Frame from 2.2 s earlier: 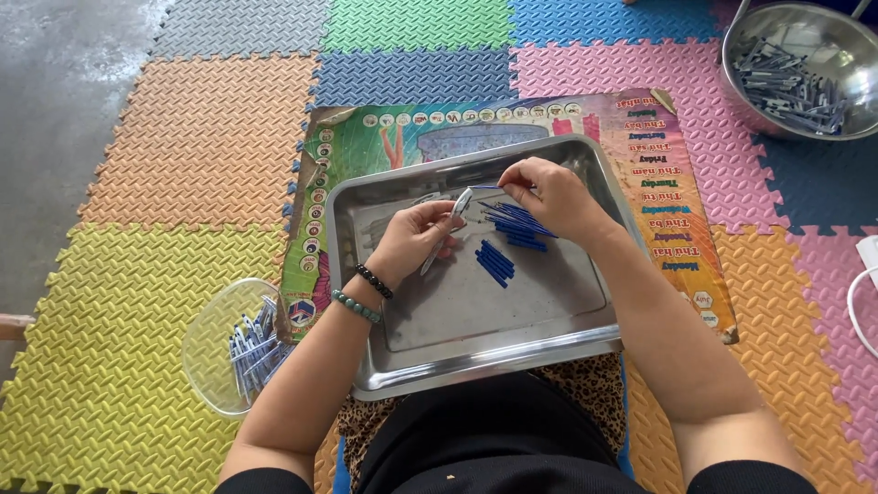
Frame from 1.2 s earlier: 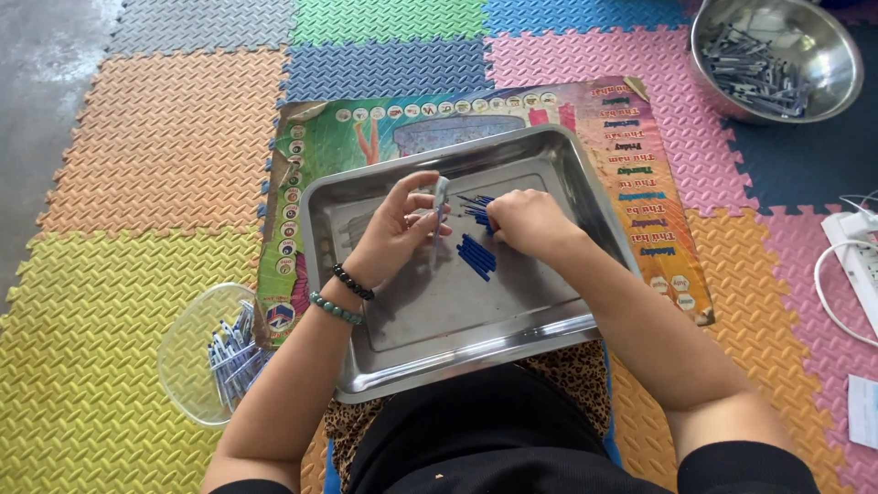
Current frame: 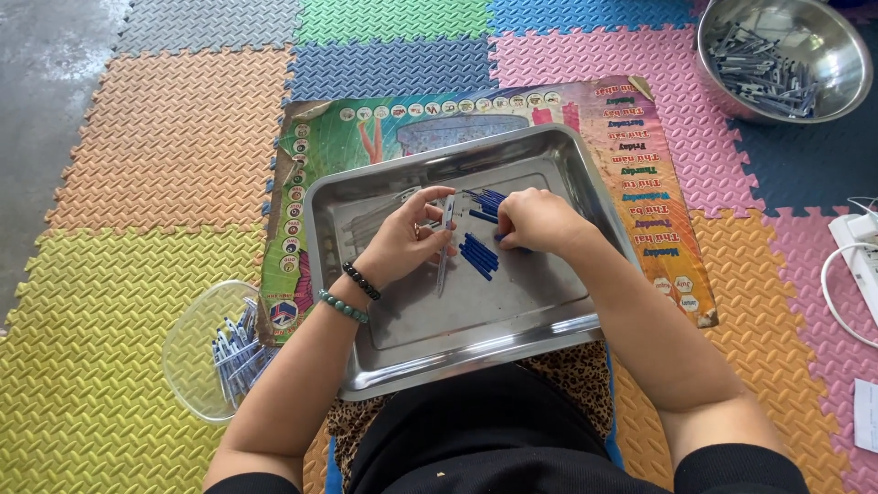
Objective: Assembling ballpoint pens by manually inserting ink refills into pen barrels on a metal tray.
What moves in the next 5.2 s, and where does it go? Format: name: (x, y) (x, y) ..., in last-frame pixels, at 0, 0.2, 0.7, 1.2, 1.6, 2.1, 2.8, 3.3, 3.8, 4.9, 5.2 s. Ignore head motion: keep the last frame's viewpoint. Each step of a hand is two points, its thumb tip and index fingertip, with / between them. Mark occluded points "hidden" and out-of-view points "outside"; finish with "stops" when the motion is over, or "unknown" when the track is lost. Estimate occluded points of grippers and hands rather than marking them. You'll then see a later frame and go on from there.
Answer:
clear pen barrel with white clip: (446, 240) (446, 241) (443, 232) (446, 227) (443, 218) (443, 216) (442, 214) (441, 217) (448, 204) (206, 260) (162, 352)
short blue pen plunger: hidden (478, 201) (471, 190) (486, 203) (475, 194) (476, 195) (475, 188) (467, 200) (482, 179) hidden hidden
left hand: (445, 236)/(449, 187) (448, 238)/(450, 190) (448, 229)/(453, 197) (447, 233)/(459, 210) (444, 224)/(455, 202) (443, 222)/(453, 201) (441, 220)/(450, 197) (445, 220)/(453, 200) (432, 220)/(441, 206) (210, 280)/(204, 272) (197, 320)/(185, 309)
right hand: (508, 246)/(506, 236) (487, 214)/(485, 202) (469, 201)/(470, 188) (472, 218)/(476, 206) (478, 190)/(478, 179) (478, 180)/(485, 188) (484, 181)/(480, 177) (468, 195)/(471, 194) (484, 172)/(486, 179) (476, 196)/(480, 195) (474, 202)/(479, 197)

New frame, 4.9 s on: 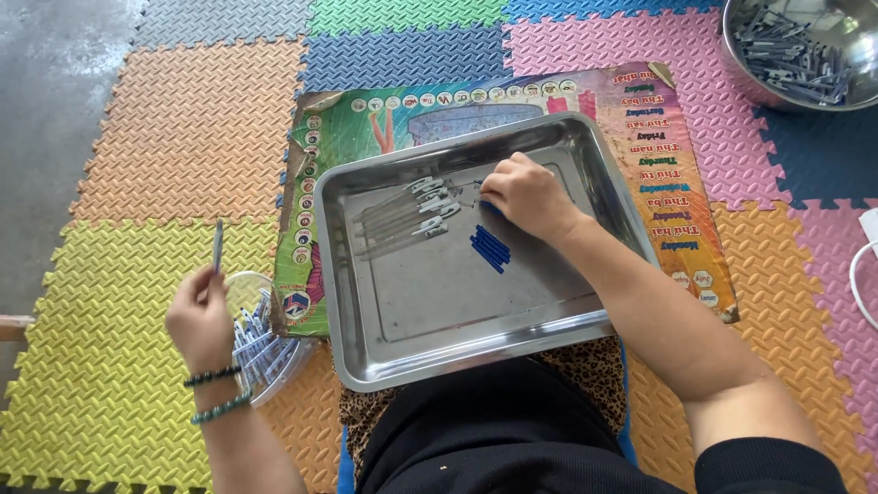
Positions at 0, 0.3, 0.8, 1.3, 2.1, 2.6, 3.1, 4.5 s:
clear pen barrel with white clip: (217, 255) (173, 345) hidden hidden hidden hidden hidden hidden
clear pen barrel with white clip: (409, 240) (409, 240) (409, 245) (456, 216) (454, 223) (447, 207) (471, 223) (456, 235)
left hand: (221, 275)/(215, 267) (208, 314)/(196, 303) (404, 247)/(400, 235) (457, 221)/(461, 191) (457, 225)/(459, 197) (448, 210)/(452, 182) (471, 220)/(475, 184) (453, 244)/(470, 197)
right hand: (484, 194)/(489, 193) (482, 200)/(487, 195) (487, 190)/(483, 185) (498, 156)/(502, 144) (477, 179)/(483, 174) (535, 206)/(532, 200) (530, 174)/(526, 171) (502, 171)/(496, 170)

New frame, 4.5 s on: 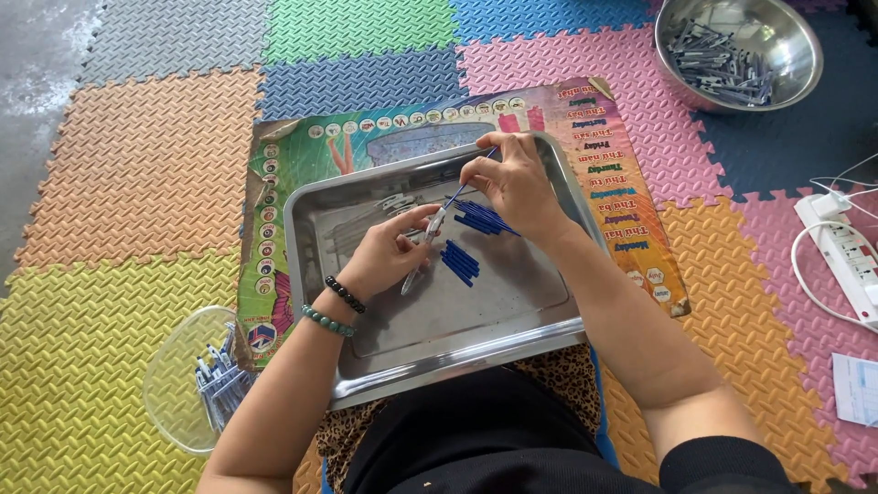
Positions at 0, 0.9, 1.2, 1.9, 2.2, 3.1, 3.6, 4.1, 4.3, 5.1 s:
clear pen barrel with white clip: (425, 244) (419, 247) (420, 246) (424, 244) (421, 244) (424, 239) (421, 234) (416, 232) (367, 208) hidden
short blue pen plunger: hidden (456, 224) (450, 199) (459, 203) (445, 203) (450, 196) (445, 195) hidden hidden hidden
left hand: (423, 253)/(436, 206) (418, 245)/(424, 194) (419, 247)/(424, 197) (425, 249)/(429, 203) (426, 250)/(432, 206) (427, 241)/(432, 213) (423, 238)/(426, 213) (419, 236)/(424, 211) (372, 212)/(370, 183) (352, 242)/(356, 232)
right hand: (465, 179)/(459, 178) (460, 228)/(462, 221) (456, 202)/(454, 199) (452, 183)/(442, 172) (446, 206)/(445, 202) (453, 179)/(454, 180) (448, 189)/(446, 197) (447, 188)/(440, 189) (439, 213)/(442, 211) (464, 199)/(466, 191)

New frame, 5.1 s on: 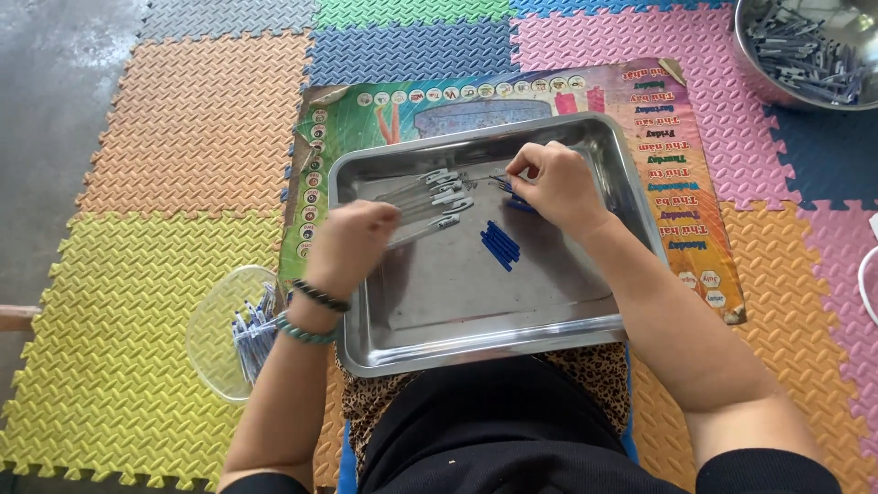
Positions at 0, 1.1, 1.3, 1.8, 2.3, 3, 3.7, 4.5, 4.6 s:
clear pen barrel with white clip: (423, 232) (454, 213) (466, 214) (457, 209) (456, 203) (456, 204) (459, 206) stops
left hand: (394, 220)/(399, 210) (449, 232)/(454, 210) (458, 232)/(465, 209) (463, 224)/(462, 199) (458, 222)/(459, 194) (459, 220)/(458, 192) (456, 224)/(460, 199) (455, 219)/(465, 194) (457, 217)/(464, 192)
right hand: (511, 185)/(514, 177) (489, 191)/(484, 182) (501, 185)/(492, 160) (544, 187)/(546, 186) (515, 159)/(511, 154) (515, 194)/(518, 185) (505, 177)/(507, 173) (509, 161)/(512, 159) (506, 167)/(504, 161)

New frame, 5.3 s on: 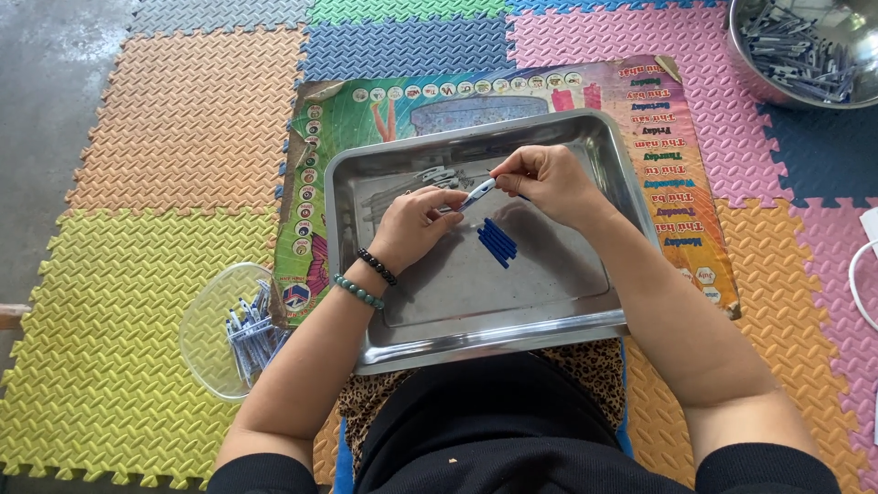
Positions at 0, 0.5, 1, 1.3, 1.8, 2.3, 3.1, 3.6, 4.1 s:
clear pen barrel with white clip: (462, 204) (442, 181) (224, 240) hidden hidden hidden hidden hidden hidden
clear pen barrel with white clip: hidden hidden hidden hidden (410, 205) (459, 199) (461, 203) (446, 206) (452, 200)
left hand: (461, 217)/(465, 196) (419, 174)/(414, 149) (227, 257)/(217, 242) (212, 266)/(197, 249) (414, 205)/(419, 203) (462, 204)/(462, 191) (463, 211)/(463, 198) (459, 206)/(453, 176) (458, 209)/(456, 182)
right hand: (497, 181)/(495, 178) (493, 210)/(491, 206) (495, 227)/(493, 222) (497, 227)/(496, 224) (503, 208)/(504, 204) (504, 157)/(514, 149) (489, 179)/(494, 173) (547, 189)/(543, 184) (529, 172)/(532, 166)

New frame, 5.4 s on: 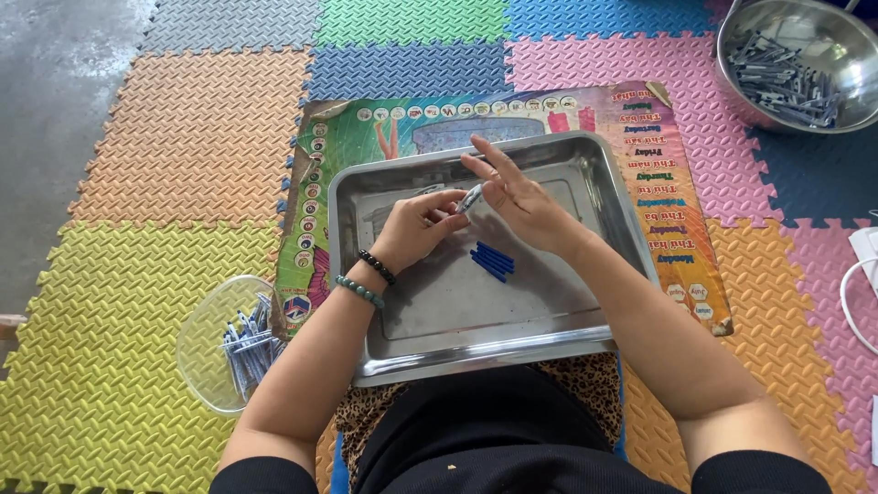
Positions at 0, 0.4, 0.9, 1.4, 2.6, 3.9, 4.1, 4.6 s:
clear pen barrel with white clip: (457, 211) (445, 210) (449, 206) (457, 212) (458, 211) (323, 186) (242, 254) (240, 331)
left hand: (467, 223)/(465, 195) (457, 210)/(447, 180) (456, 216)/(454, 196) (461, 222)/(463, 202) (463, 220)/(462, 203) (339, 190)/(331, 171) (249, 260)/(238, 250) (381, 203)/(385, 197)
right hand: (482, 182)/(471, 135) (514, 222)/(516, 212) (503, 190)/(502, 185) (495, 186)/(500, 169) (490, 184)/(489, 185) (487, 192)/(489, 188) (491, 192)/(494, 187) (495, 180)/(491, 178)

